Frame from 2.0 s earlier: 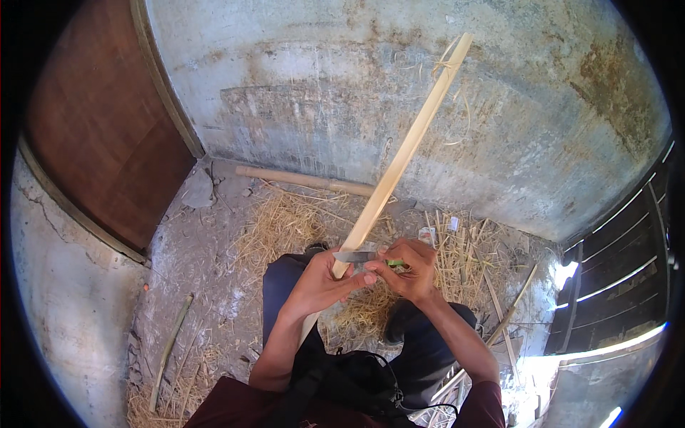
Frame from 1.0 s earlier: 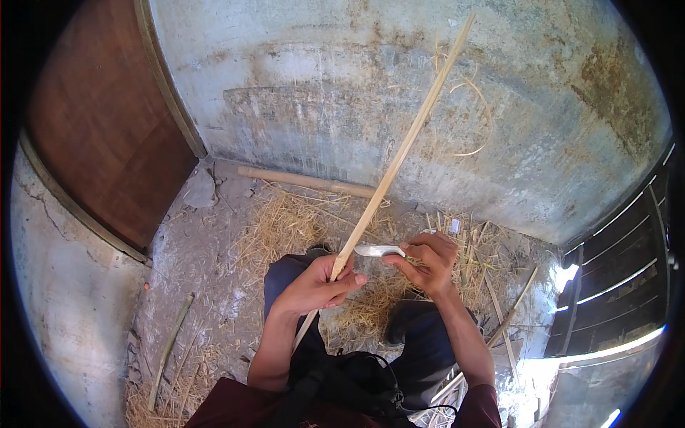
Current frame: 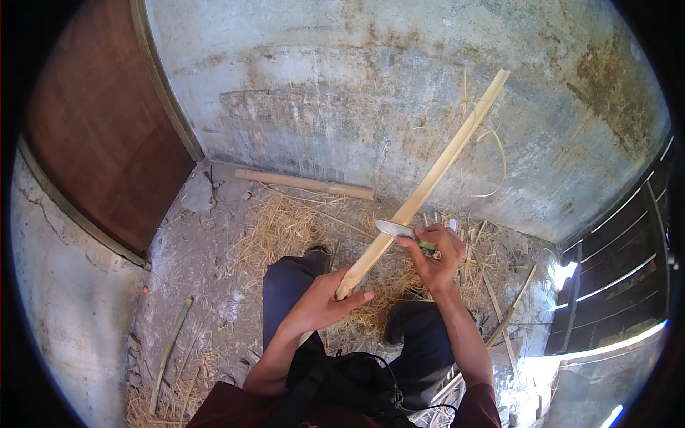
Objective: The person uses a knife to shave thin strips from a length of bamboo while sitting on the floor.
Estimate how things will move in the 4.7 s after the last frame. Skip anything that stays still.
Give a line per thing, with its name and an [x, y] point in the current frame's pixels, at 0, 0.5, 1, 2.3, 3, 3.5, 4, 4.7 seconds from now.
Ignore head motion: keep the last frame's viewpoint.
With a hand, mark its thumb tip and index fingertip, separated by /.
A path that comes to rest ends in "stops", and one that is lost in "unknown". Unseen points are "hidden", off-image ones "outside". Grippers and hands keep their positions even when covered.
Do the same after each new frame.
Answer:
long pale bamboo strip: [410, 209] [411, 209] [406, 198] [403, 209] [393, 206] [359, 188] [377, 195] [398, 197]
green-handled knife: [408, 234] [421, 222] [424, 219] [382, 255] [388, 268] [405, 224] [408, 224] [359, 265]
left hand: [373, 296]/[363, 281] [371, 296]/[361, 279] [347, 270]/[353, 288] [346, 258]/[361, 281] [354, 256]/[359, 274] [328, 241]/[334, 259] [345, 257]/[344, 268] [364, 273]/[368, 269]
right hand: [399, 241]/[420, 239] [417, 227]/[431, 226] [428, 221]/[426, 226] [370, 263]/[373, 259] [376, 282]/[381, 282] [400, 238]/[399, 248] [419, 230]/[420, 224] [365, 274]/[374, 267]

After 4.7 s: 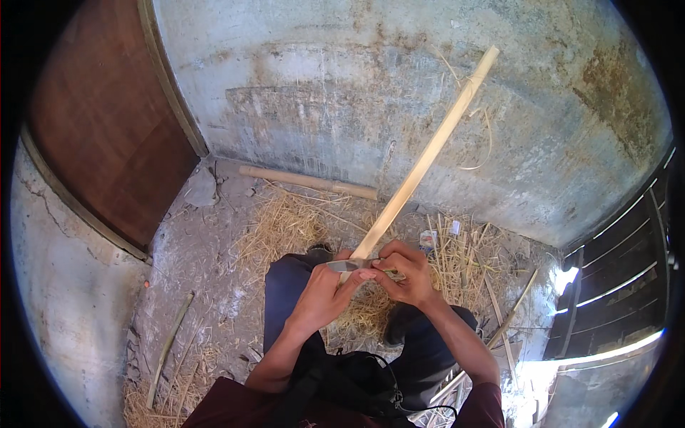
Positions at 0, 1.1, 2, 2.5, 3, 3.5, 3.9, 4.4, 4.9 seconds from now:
long pale bamboo strip: [402, 197] [413, 189] [413, 189] [411, 188] [401, 190] [399, 190] [391, 193] [388, 200] [395, 202]
green-handled knife: [362, 264] [367, 257] [365, 258] [369, 255] [366, 252] [364, 249] [362, 248] [402, 229] [439, 206]
left hand: [367, 272]/[371, 268] [367, 265]/[367, 269] [366, 264]/[357, 286] [370, 263]/[369, 277] [376, 268]/[381, 269] [376, 268]/[378, 263] [367, 269]/[371, 263] [360, 278]/[360, 279] [350, 286]/[343, 299]
right hand: [368, 273]/[377, 267] [371, 269]/[382, 266] [369, 270]/[384, 269] [375, 265]/[389, 264] [375, 260]/[384, 260] [377, 257]/[385, 258] [370, 257]/[383, 259] [401, 229]/[412, 234] [436, 213]/[444, 213]

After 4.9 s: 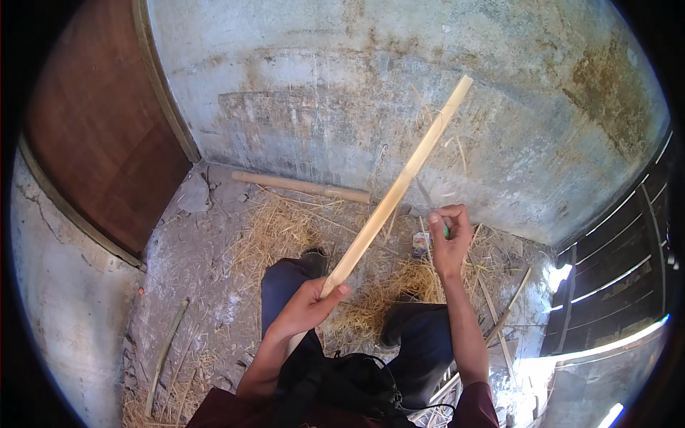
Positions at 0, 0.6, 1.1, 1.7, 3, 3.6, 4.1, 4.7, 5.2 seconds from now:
long pale bamboo strip: [389, 204] [395, 216] [396, 218] [383, 201] [398, 209] [384, 204] [397, 195] [398, 201] [398, 208]
green-handled knife: [432, 208] [415, 227] [415, 225] [369, 254] [387, 255] [384, 234] [361, 264] [363, 263] [376, 251]
left hand: [347, 288]/[339, 302] [350, 284]/[340, 302] [360, 280]/[353, 279] [347, 269]/[349, 280] [375, 295]/[365, 278] [338, 288]/[340, 289] [343, 285]/[351, 288] [347, 283]/[343, 280] [346, 291]/[338, 297]
right hand: [429, 214]/[437, 214] [390, 230]/[389, 218] [386, 233]/[394, 213] [378, 259]/[391, 247] [367, 259]/[394, 238] [383, 243]/[398, 234] [364, 274]/[376, 264] [369, 268]/[384, 268] [379, 259]/[393, 258]

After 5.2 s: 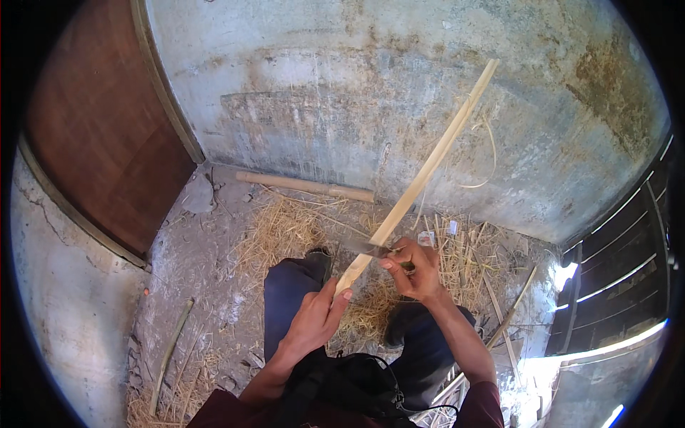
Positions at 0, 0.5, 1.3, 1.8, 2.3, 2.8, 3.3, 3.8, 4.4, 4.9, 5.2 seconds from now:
long pale bamboo strip: [401, 208] [403, 207] [406, 220] [404, 239] [383, 268] [321, 269] [339, 239] [384, 236] [399, 220] [396, 229] [400, 228]
green-handled knife: [379, 251] [378, 253] [444, 197] [476, 188] [493, 195] [487, 199] [481, 204] [404, 238] [387, 260] [379, 261] [381, 262]
left hand: [348, 291]/[341, 297] [347, 295]/[339, 296] [338, 306]/[329, 308] [325, 325]/[316, 321] [320, 333]/[307, 327] [291, 313]/[276, 315] [312, 293]/[297, 301] [348, 291]/[335, 298] [357, 289]/[340, 294] [365, 290]/[346, 293] [367, 290]/[352, 289]
right hand: [382, 259]/[395, 258] [379, 262]/[393, 262] [434, 213]/[445, 220] [477, 197]/[481, 208] [498, 192]/[499, 206] [491, 244]/[498, 246] [474, 207]/[485, 206] [405, 245]/[417, 238] [394, 260]/[398, 258] [388, 257]/[391, 260] [389, 258]/[393, 260]

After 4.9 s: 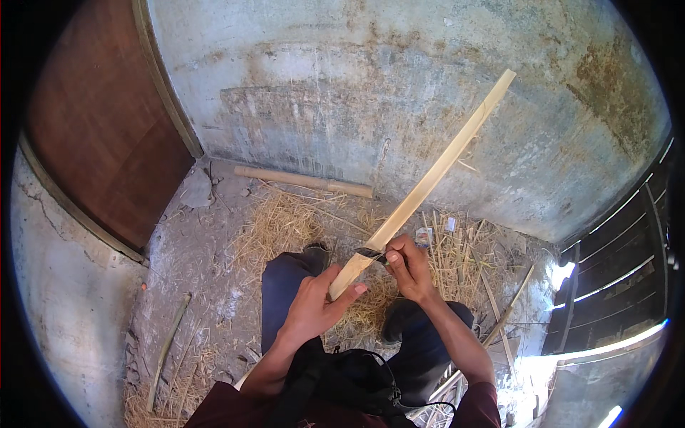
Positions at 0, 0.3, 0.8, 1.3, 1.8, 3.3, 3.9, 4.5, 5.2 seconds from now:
right hand: [385, 252]/[389, 255] [386, 253]/[390, 255] [389, 250]/[393, 251] [383, 252]/[389, 255] [381, 258]/[379, 247] [368, 265]/[370, 262] [363, 267]/[364, 248] [367, 263]/[377, 281] [378, 267]/[382, 269]

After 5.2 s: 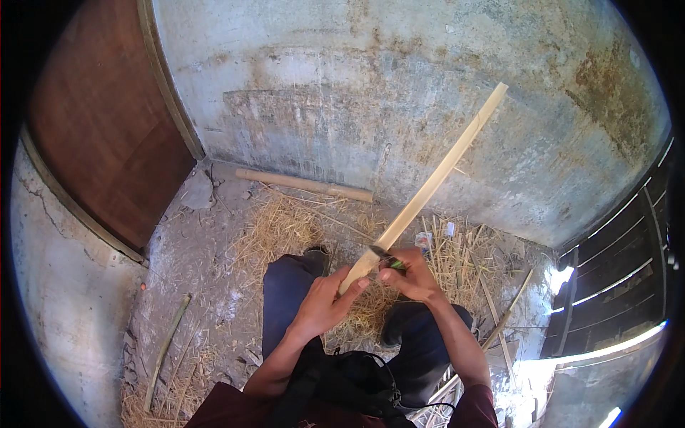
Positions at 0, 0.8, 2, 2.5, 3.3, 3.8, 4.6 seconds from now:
long pale bamboo strip: [397, 227] [397, 217] [398, 223] [405, 229] [389, 223] [393, 229] [382, 209]
green-handled knife: [387, 258] [384, 244] [382, 258] [372, 261] [424, 235] [407, 240] [403, 244]
left hand: [366, 281]/[356, 281] [366, 279]/[361, 275] [375, 281]/[354, 276] [378, 284]/[359, 281] [359, 274]/[349, 282] [364, 277]/[351, 276] [357, 264]/[352, 269]
right hand: [380, 269]/[383, 271] [390, 249]/[391, 248] [369, 261]/[369, 255] [376, 262]/[391, 289] [401, 241]/[411, 232] [380, 250]/[383, 252] [400, 250]/[408, 237]

